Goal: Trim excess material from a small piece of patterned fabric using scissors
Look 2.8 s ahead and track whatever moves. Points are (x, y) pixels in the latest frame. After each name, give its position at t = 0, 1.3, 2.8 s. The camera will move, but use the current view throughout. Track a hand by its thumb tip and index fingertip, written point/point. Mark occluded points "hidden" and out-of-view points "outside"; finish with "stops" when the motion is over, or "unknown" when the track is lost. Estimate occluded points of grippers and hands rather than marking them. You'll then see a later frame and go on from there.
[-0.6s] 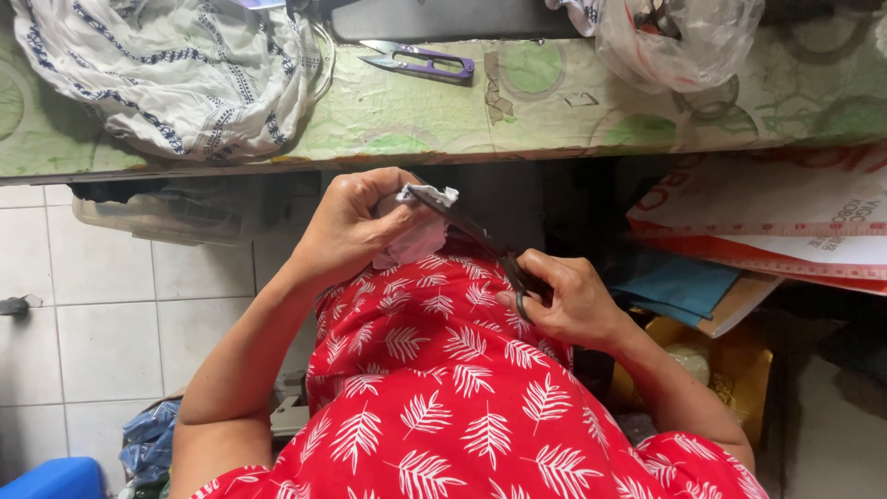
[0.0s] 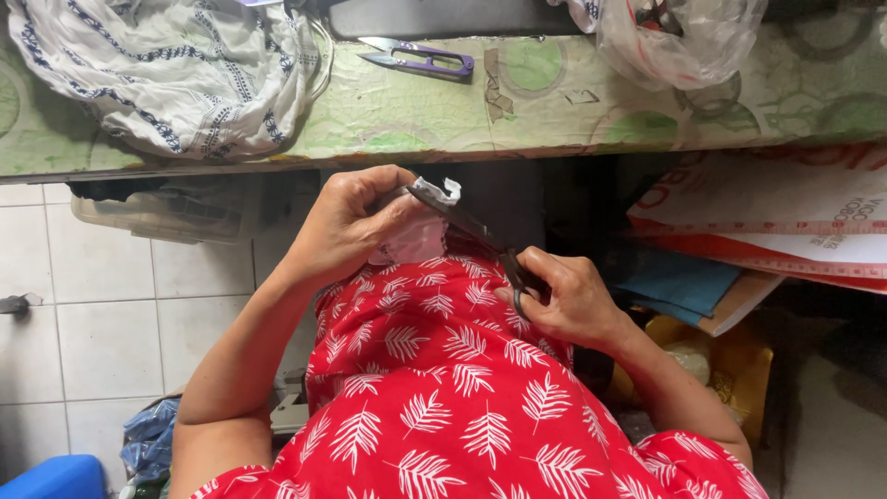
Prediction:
small white fabric piece: (417, 226) (427, 226) (449, 232)
left hand: (429, 197)/(435, 205) (431, 192)/(441, 200) (455, 203)/(461, 220)
right hand: (502, 291)/(519, 284) (518, 285)/(522, 280) (531, 284)/(535, 277)

